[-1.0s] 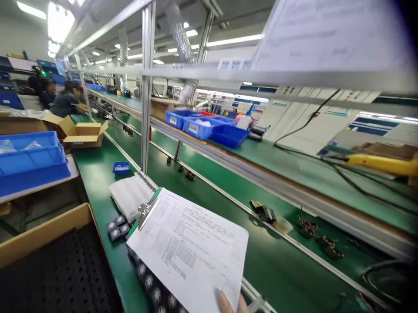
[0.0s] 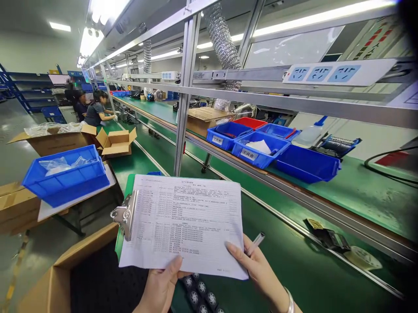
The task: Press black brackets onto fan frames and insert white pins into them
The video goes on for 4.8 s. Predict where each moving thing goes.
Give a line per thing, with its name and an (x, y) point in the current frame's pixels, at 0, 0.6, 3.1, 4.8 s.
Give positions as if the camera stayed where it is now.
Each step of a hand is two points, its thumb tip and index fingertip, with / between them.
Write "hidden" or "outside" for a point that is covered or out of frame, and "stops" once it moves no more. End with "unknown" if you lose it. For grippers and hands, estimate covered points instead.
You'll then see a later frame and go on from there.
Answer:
green clipboard with papers: (182, 224) (196, 237) (185, 70) (182, 73)
pen: (255, 243) (289, 261) hidden hidden
left hand: (177, 254)/(173, 231) (196, 272)/(185, 242) unknown
right hand: (229, 243)/(219, 230) (257, 258)/(241, 241) (187, 84)/(190, 83) unknown

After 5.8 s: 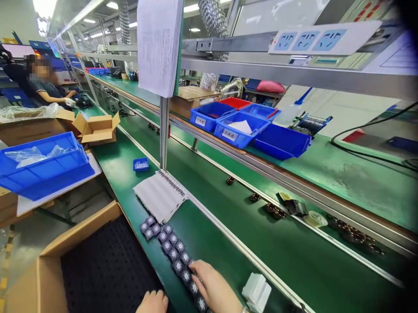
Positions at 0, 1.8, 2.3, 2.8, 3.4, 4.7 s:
double row of black fan frames: (184, 265) (184, 265) (184, 265) (182, 232) (185, 241) hidden

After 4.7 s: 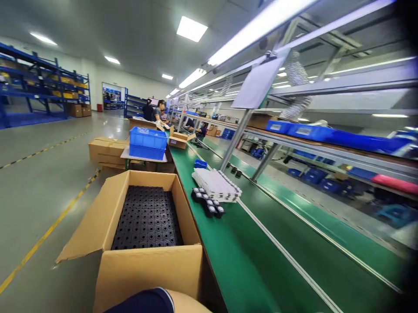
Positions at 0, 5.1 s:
small cluster of black fan frames: (207, 202) (247, 259)

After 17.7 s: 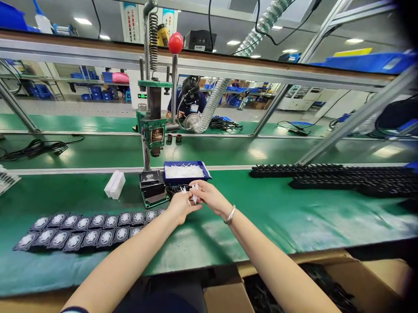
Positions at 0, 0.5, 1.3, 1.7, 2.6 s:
bunch of white pins: (194, 193) (193, 198) (188, 194) (170, 190) hidden
left hand: (193, 193)/(197, 192) (201, 193)/(204, 195) (195, 190)/(198, 196) (177, 190)/(180, 188) unknown
right hand: (190, 190)/(189, 187) (193, 192)/(188, 194) (191, 187)/(183, 184) (177, 191)/(170, 185) unknown

